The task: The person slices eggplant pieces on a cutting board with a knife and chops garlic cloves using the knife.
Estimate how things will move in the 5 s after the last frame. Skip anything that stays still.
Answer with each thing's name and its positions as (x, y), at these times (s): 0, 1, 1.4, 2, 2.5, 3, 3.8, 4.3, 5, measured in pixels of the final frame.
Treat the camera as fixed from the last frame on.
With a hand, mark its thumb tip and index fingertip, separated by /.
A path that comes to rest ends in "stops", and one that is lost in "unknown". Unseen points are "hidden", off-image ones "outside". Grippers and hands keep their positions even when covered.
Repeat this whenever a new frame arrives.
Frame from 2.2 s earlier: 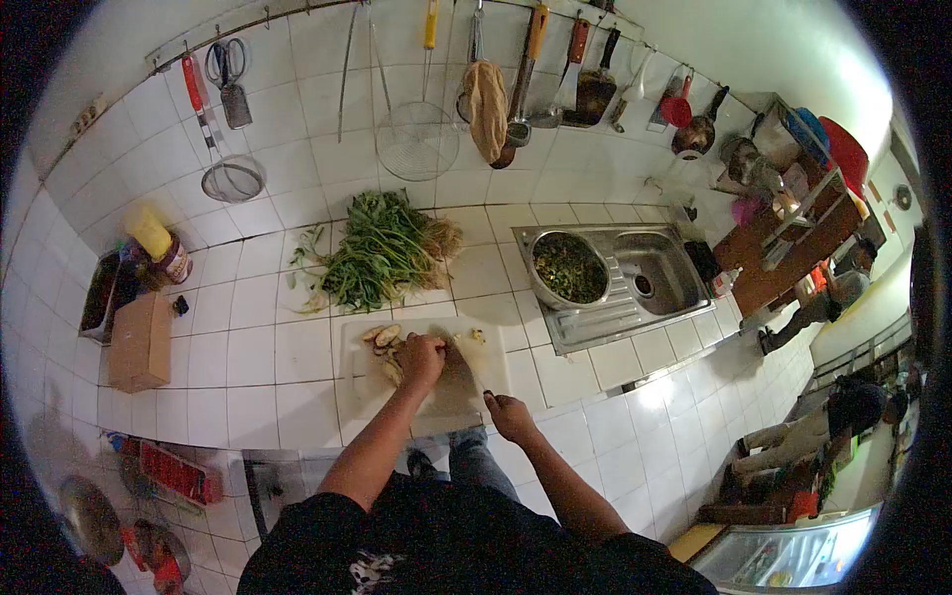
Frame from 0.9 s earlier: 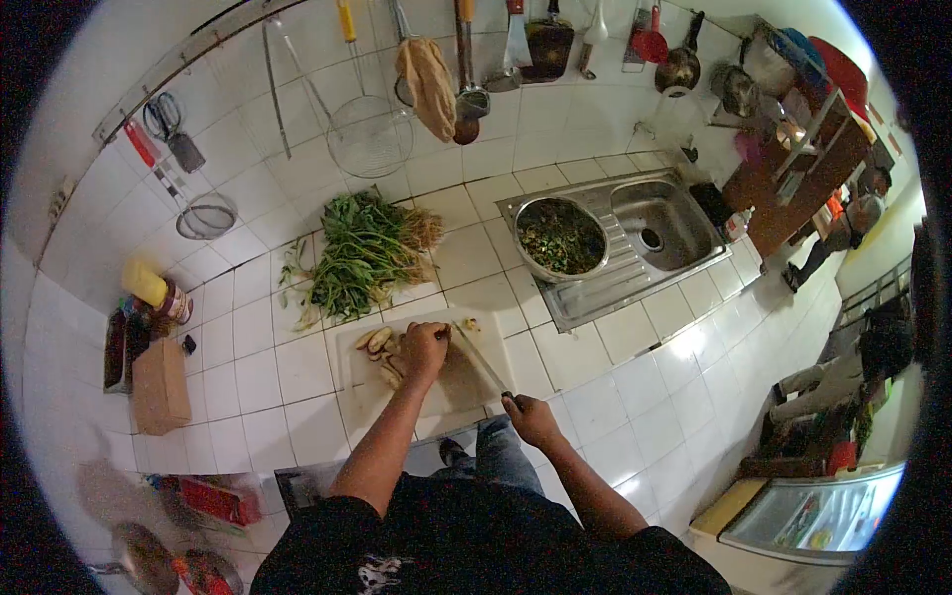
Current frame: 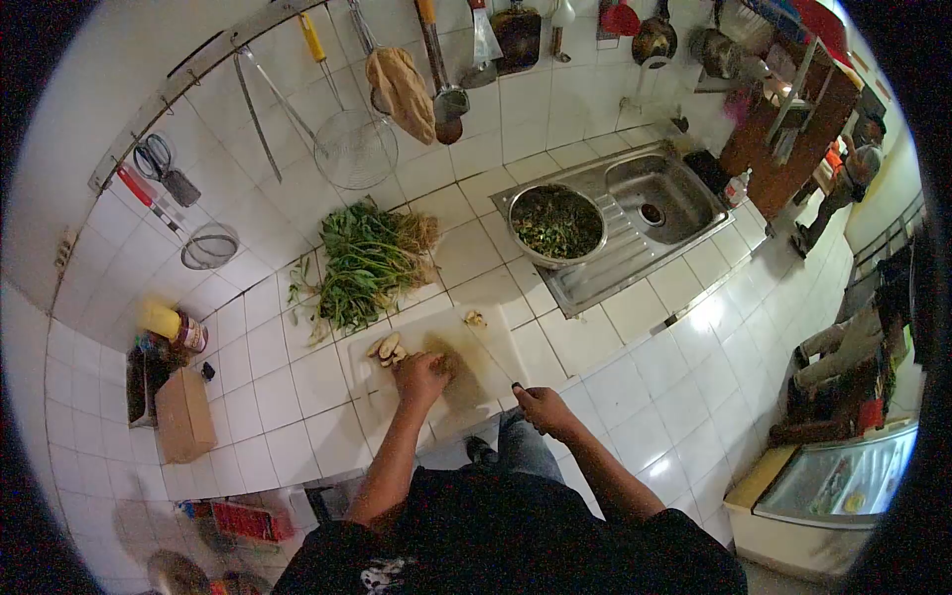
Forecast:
small eggplant piece: (443, 361) (457, 350) (456, 349) (453, 336) (461, 339) stops
left hand: (450, 369)/(440, 358) (455, 355)/(454, 343) (456, 351)/(453, 343) (454, 340)/(451, 331) (461, 342)/(458, 330) (459, 344)/(458, 337) stops
right hand: (515, 390)/(523, 411) (512, 403)/(523, 414) (511, 401)/(522, 415) (511, 387)/(523, 400) (515, 388)/(529, 400) (515, 389)/(524, 397) (508, 379)/(523, 387) (516, 388)/(526, 401) (505, 381)/(519, 390)

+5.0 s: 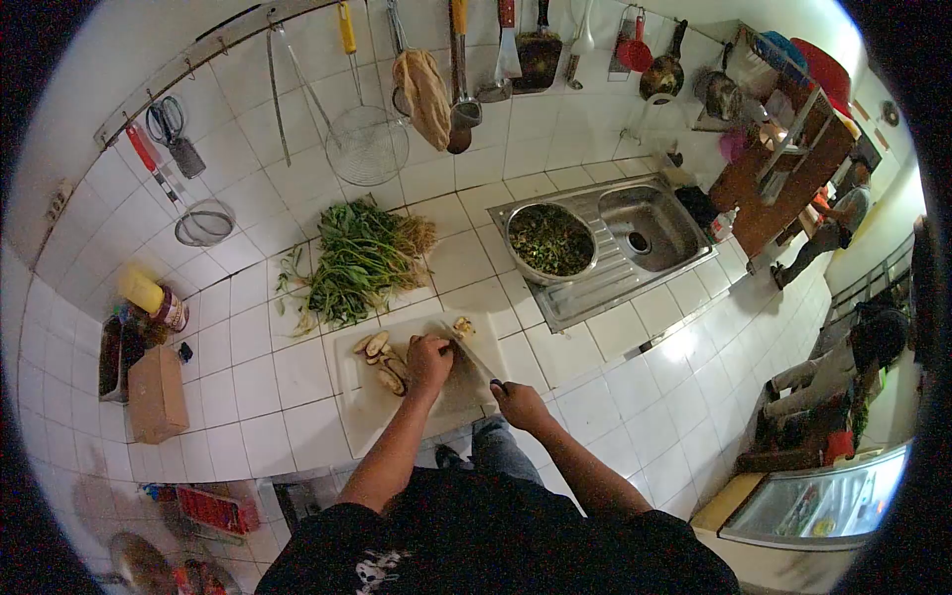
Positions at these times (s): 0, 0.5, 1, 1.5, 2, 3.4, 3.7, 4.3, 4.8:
kitchen knife: (474, 357) (478, 380) (479, 359) (492, 374) (496, 379) (492, 345) (492, 358) (471, 381) (474, 384)
small eggplant piece: (449, 347) (441, 352) (436, 348) (443, 319) (414, 333) hidden hidden hidden hidden
long eggplant wedge: hidden hidden hidden hidden hidden (417, 371) (437, 353) stops
left hand: (446, 351)/(445, 343) (442, 355)/(440, 349) (449, 349)/(435, 343) (455, 325)/(444, 316) (426, 332)/(420, 331) (420, 367)/(408, 351) (436, 352)/(422, 337) (432, 357)/(426, 355) (436, 354)/(428, 354)
right hand: (491, 387)/(503, 397) (495, 403)/(508, 414) (501, 393)/(515, 398) (512, 412)/(527, 414) (518, 421)/(534, 423) (524, 378)/(537, 377) (514, 377)/(522, 397) (493, 397)/(505, 415) (492, 403)/(502, 417)

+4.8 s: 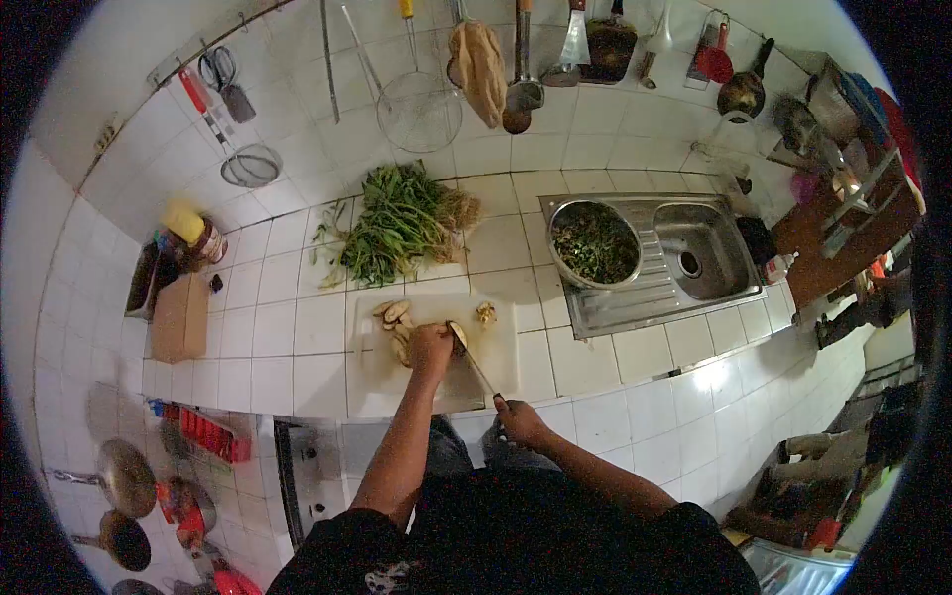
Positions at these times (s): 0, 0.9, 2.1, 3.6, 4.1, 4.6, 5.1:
kitchen knife: (480, 373) (485, 364) (474, 351) (498, 357) (493, 351) (511, 344) (515, 372)
long eggplant wedge: (457, 335) (457, 335) (450, 330) (463, 333) (441, 329) (476, 333) (475, 341)
left hand: (451, 333)/(444, 332) (452, 337)/(446, 323) (452, 333)/(446, 327) (461, 338)/(449, 320) (442, 329)/(435, 317) (472, 344)/(469, 340) (467, 353)/(464, 344)
right hand: (492, 397)/(501, 413) (500, 390)/(507, 411) (495, 377)/(512, 403) (523, 385)/(531, 411) (521, 388)/(528, 410) (531, 384)/(539, 408) (534, 397)/(547, 420)

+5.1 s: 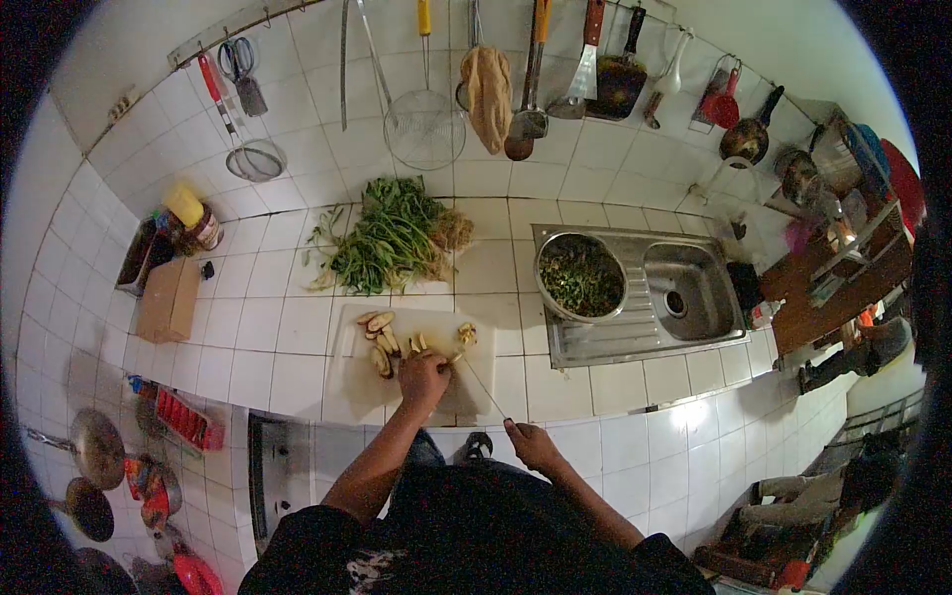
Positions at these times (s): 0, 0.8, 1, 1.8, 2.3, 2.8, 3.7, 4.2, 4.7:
kitchen knife: (489, 394) (478, 383) (483, 386) (475, 382) (482, 384) (483, 386) (480, 385) (481, 386) (473, 376)
right hand: (505, 421)/(516, 444) (492, 404)/(503, 415) (499, 408)/(511, 427) (490, 404)/(502, 422) (499, 407)/(508, 425) (499, 410)/(511, 426) (502, 410)/(507, 417) (496, 408)/(507, 422) (489, 397)/(503, 413)

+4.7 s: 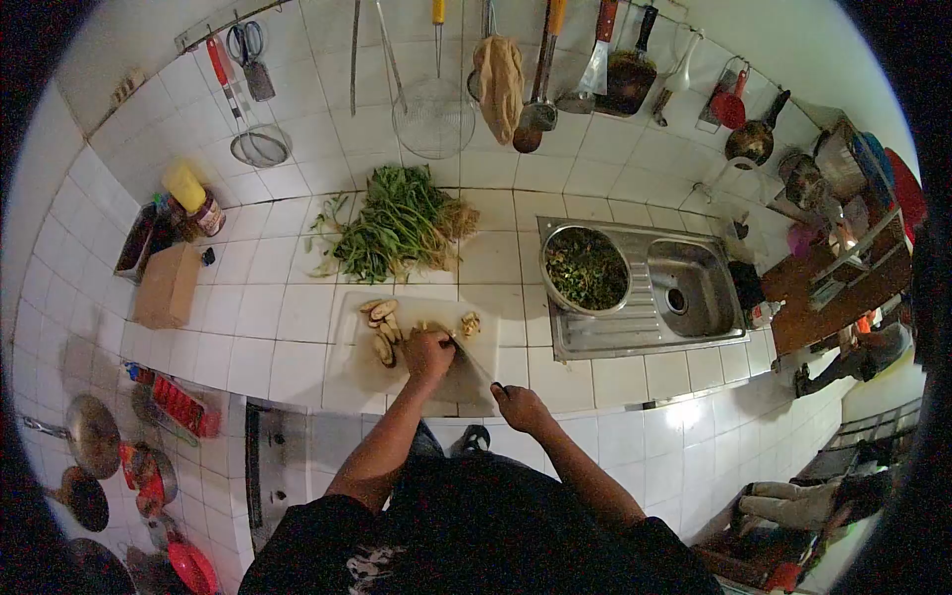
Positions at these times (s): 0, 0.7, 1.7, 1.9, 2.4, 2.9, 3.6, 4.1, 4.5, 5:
right hand: (493, 387)/(505, 404) (496, 390)/(507, 408) (497, 394)/(508, 412) (492, 390)/(504, 407) (490, 398)/(504, 415) (486, 403)/(499, 419) (483, 405)/(488, 407) (485, 402)/(497, 418) (479, 393)/(493, 410) (478, 396)/(493, 413)

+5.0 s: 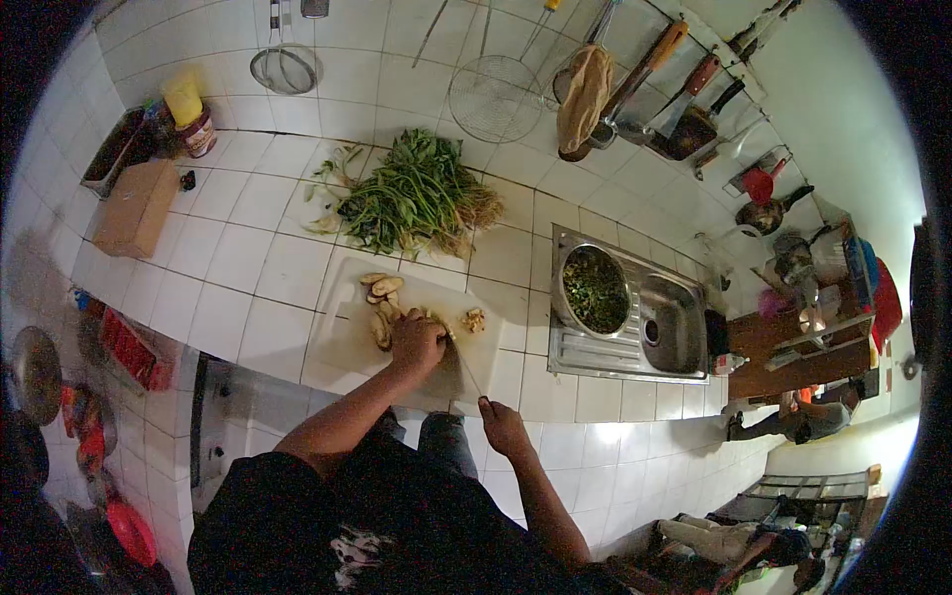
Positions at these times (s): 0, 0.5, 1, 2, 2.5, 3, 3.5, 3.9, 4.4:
kitchen knife: (467, 369) (470, 379) (466, 365) (470, 382) (478, 367) (487, 375) (473, 371) stops
left hand: (441, 342)/(441, 335) (439, 344)/(440, 336) (439, 345)/(439, 337) (435, 356)/(436, 346) (430, 370)/(425, 362) (482, 335)/(461, 288) (453, 309)/(442, 289) (417, 327)/(413, 317) (438, 324)/(432, 313)

